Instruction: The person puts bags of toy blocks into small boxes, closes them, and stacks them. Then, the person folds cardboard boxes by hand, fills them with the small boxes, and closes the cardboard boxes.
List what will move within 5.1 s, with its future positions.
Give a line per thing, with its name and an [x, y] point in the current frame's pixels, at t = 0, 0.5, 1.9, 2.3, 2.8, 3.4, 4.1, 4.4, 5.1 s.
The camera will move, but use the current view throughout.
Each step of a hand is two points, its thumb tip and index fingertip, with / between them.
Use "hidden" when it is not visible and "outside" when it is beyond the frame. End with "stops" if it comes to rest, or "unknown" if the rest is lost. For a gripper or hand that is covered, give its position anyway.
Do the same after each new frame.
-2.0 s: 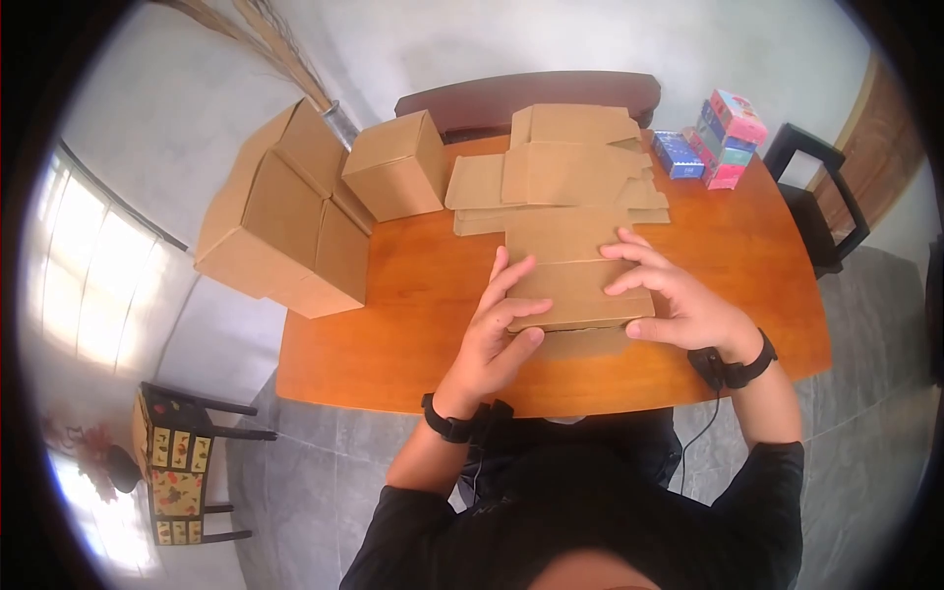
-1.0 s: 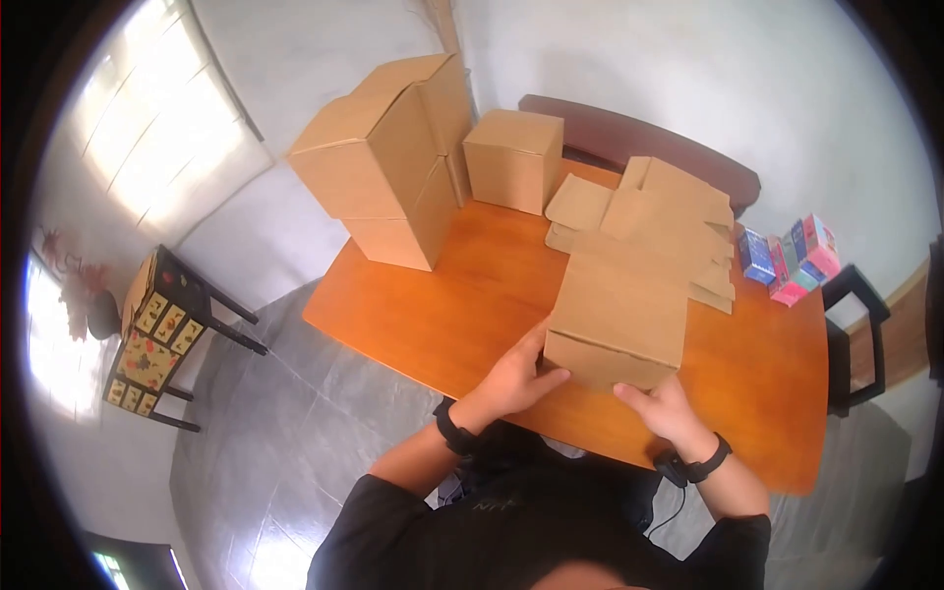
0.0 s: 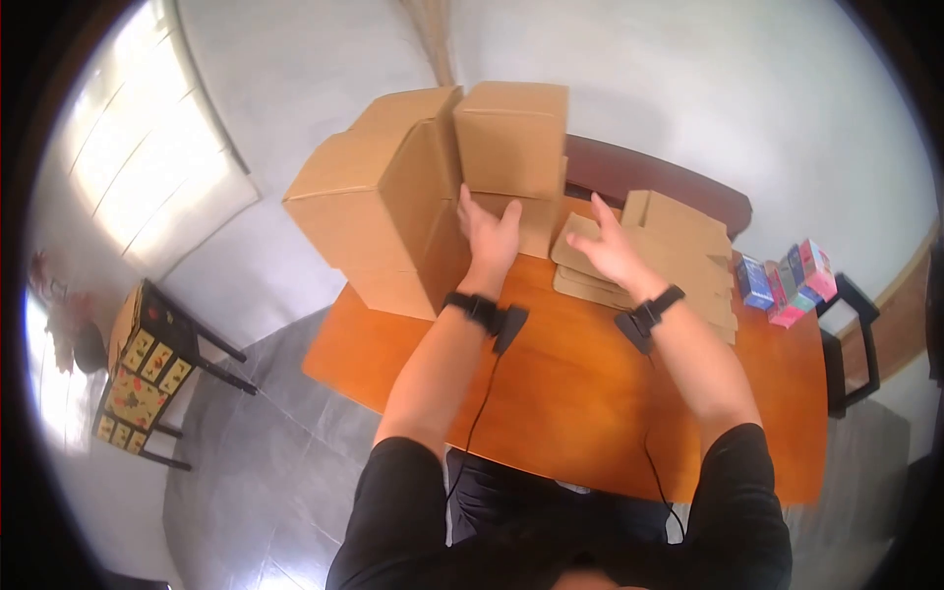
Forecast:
brown cardboard box with lid: [667, 263] [660, 273] [667, 305] [678, 326] [717, 297] [710, 303] [694, 368] [676, 376] [688, 389]
left hand: [514, 205]/[461, 188] [600, 293]/[583, 281] [599, 297]/[601, 295] [581, 284]/[590, 281] [622, 327]/[622, 310] [621, 333]/[627, 325] [631, 391]/[609, 325] [627, 363]/[606, 307] [623, 408]/[645, 357]
right hand: [571, 238]/[596, 198] [680, 314]/[681, 293] [761, 330]/[744, 323] [781, 336]/[770, 311] [759, 387]/[760, 312] [770, 361]/[768, 322] [738, 423]/[732, 423] [720, 415]/[715, 415] [725, 377]/[732, 323]

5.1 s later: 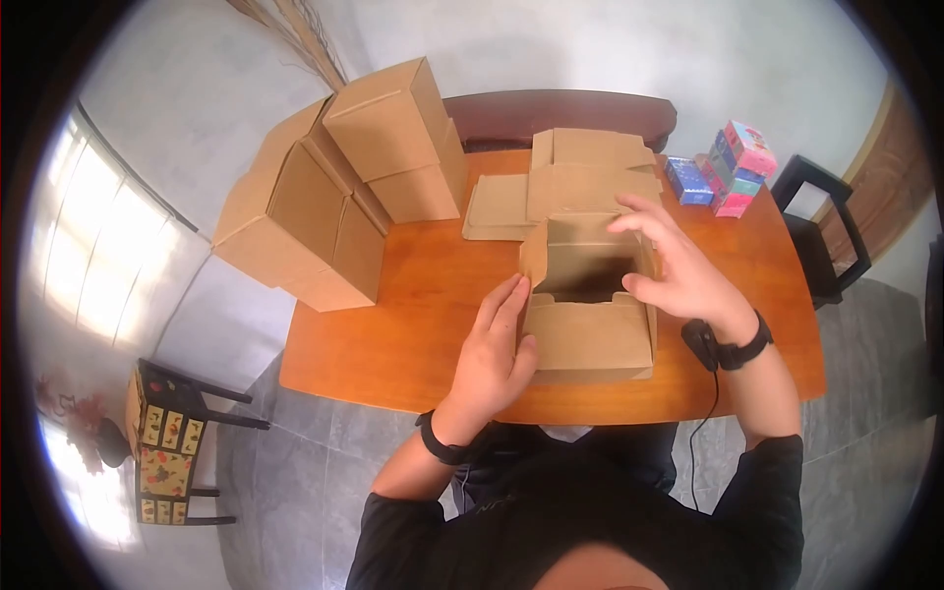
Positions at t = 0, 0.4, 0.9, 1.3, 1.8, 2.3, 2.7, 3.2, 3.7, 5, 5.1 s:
brown cardboard box with lid: [587, 302] [582, 301] [578, 323] [581, 323] [581, 318] [587, 318] [578, 274] [586, 278] [588, 275] stops
left hand: [523, 337]/[526, 282] [536, 348]/[533, 299] [554, 310]/[548, 256] [555, 292]/[558, 256] [497, 274]/[504, 264] [458, 331]/[492, 260] [534, 317]/[492, 242] [501, 263]/[523, 271] [526, 247]/[552, 234] stops
right hand: [630, 281]/[615, 222] [606, 270]/[607, 195] [594, 316]/[586, 269] [592, 314]/[575, 268] [617, 267]/[614, 225] [707, 250]/[657, 239] [650, 288]/[664, 228] [648, 305]/[643, 268] [768, 160]/[754, 169] [758, 139]/[769, 143] [752, 132]/[774, 133]

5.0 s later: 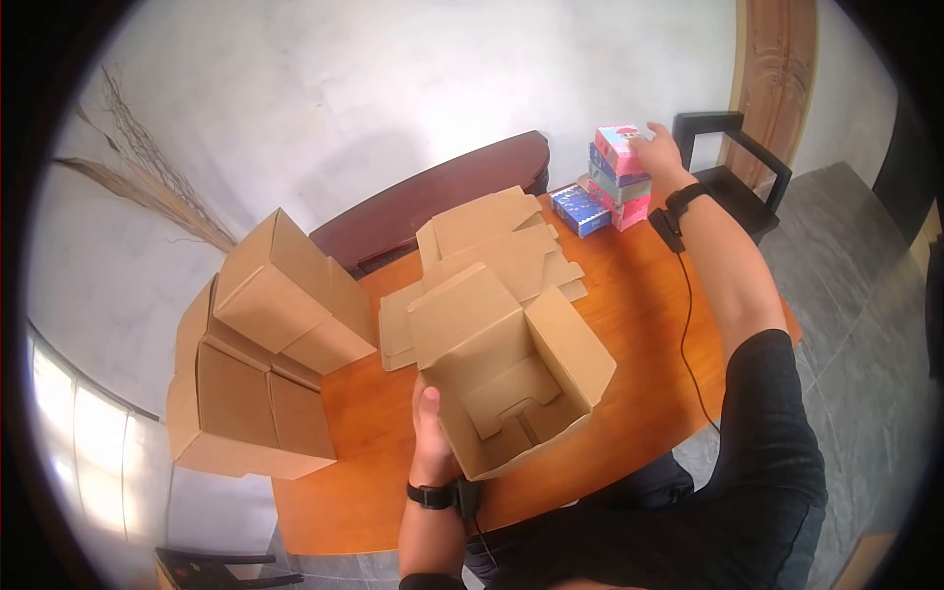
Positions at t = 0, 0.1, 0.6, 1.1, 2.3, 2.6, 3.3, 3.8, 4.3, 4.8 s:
brown cardboard box with lid: [501, 381] [502, 381] [502, 382] [499, 384] [473, 395] [482, 392] [517, 384] stops
pair of pink and blue toy boxes: [621, 156] [620, 156] [617, 152] [634, 297] [498, 413] [501, 403] [498, 412] stops
teal toy box: [624, 187] [624, 187] [624, 187] [624, 187] [624, 187] [624, 187] [624, 187] [612, 175] [628, 186] [655, 275]
pink Hello Kitty toy box: [627, 212] [627, 212] [627, 212] [627, 212] [627, 212] [627, 212] [620, 211] [614, 211] [610, 211] [634, 312]
left hand: [426, 388]/[455, 353] [430, 388]/[456, 354] [426, 389]/[456, 353] [426, 387]/[461, 352] [446, 407]/[439, 375] [432, 400]/[425, 366] [448, 398]/[453, 368] [444, 403]/[456, 368] stops
right hand: [630, 134]/[644, 129] [621, 131]/[644, 117] [618, 164]/[642, 132] [653, 308]/[652, 271] [518, 430]/[479, 330] [497, 420]/[488, 345] [496, 281]/[514, 242] [615, 201]/[633, 163] [632, 211]/[650, 174] [666, 319]/[678, 264]

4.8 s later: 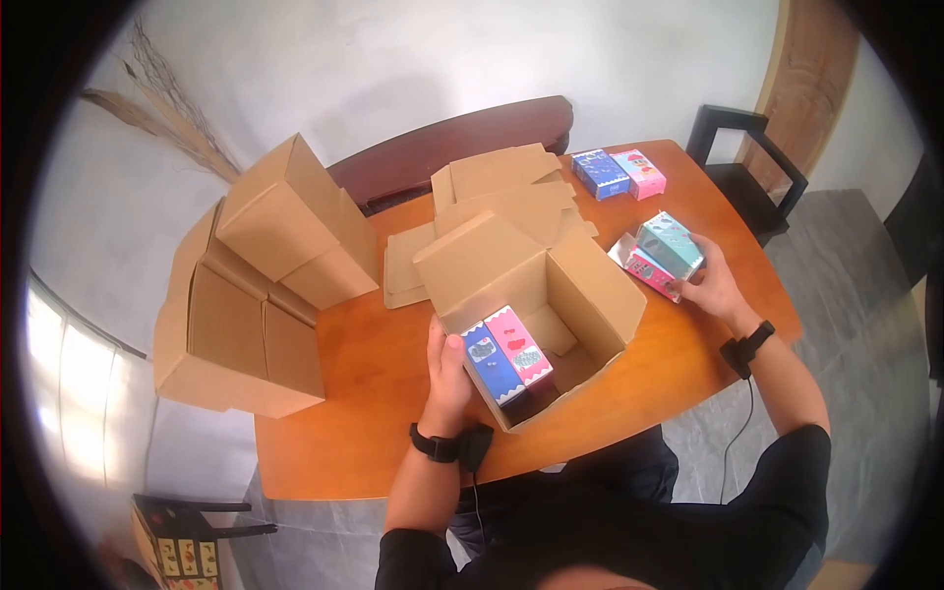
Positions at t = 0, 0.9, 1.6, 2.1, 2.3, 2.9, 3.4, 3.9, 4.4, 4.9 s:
teal toy box: [670, 245] [677, 228] [534, 271] [557, 348] [552, 330] stops
pink Hello Kitty toy box: [651, 271] [659, 281] [659, 281] [659, 281] [659, 281] [647, 264] [663, 250] [671, 269] [674, 281] [674, 287]
right hand: [676, 288]/[693, 238] [682, 235]/[688, 209] [528, 247]/[513, 191] [521, 328]/[524, 298] [541, 242]/[540, 223] [622, 251]/[622, 224] [651, 226]/[673, 209] [681, 255]/[677, 226] [696, 271]/[682, 248] [706, 288]/[686, 266]

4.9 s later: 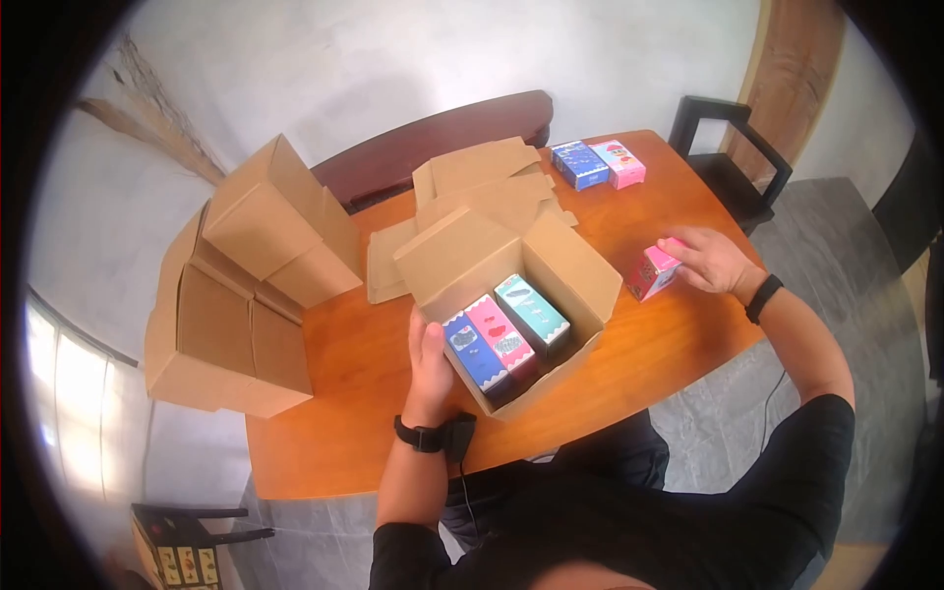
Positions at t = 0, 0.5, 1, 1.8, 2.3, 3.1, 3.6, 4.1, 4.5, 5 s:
brown cardboard box with lid: [509, 317] [510, 313] [514, 317] [510, 327] [507, 345] [446, 361] [311, 333] stops
foldable brown cardboard box: [491, 198] [491, 198] [491, 198] [491, 198] [491, 198] [491, 198] [491, 198] [491, 198] [487, 215] [498, 216]
pink Hello Kitty toy box: [653, 271] [515, 282] [488, 347] [500, 349] hidden hidden hidden hidden hidden hidden
left hand: [435, 321]/[451, 287] [432, 320]/[437, 285] [413, 318]/[434, 289] [439, 324]/[422, 286] [485, 416]/[465, 374] [441, 435]/[394, 387] [306, 388]/[276, 383] [348, 376]/[344, 371] [428, 260]/[424, 258] [443, 244]/[441, 240]
right hand: [686, 271]/[665, 250] [521, 242]/[509, 231] [490, 302]/[480, 284] [549, 315]/[544, 233] [556, 407]/[545, 345] [504, 401]/[486, 329] [336, 370]/[337, 311] [574, 223]/[565, 221] [572, 223]/[558, 223] [580, 224]/[569, 219]

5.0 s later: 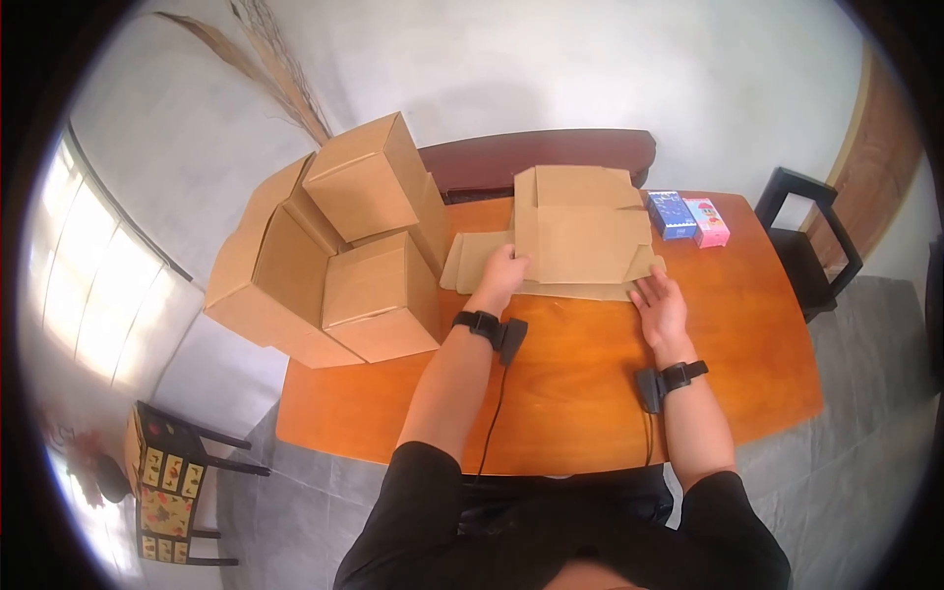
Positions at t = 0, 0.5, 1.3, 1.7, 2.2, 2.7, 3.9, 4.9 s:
foldable brown cardboard box: [583, 243] [583, 270] [610, 249] [570, 272] [556, 313] [558, 307] [561, 330] [559, 365]
left hand: [531, 258]/[528, 253] [561, 363]/[560, 351] [520, 371]/[493, 324] [483, 329]/[413, 271] [499, 376]/[467, 316] [484, 350]/[459, 301] [495, 373]/[469, 305] [509, 368]/[475, 314]
right hand: [661, 273]/[651, 265] [669, 267]/[637, 261] [712, 286]/[700, 244] [726, 275]/[705, 225] [663, 276]/[640, 246] [656, 305]/[650, 258] [619, 393]/[633, 333] [606, 344]/[605, 328]

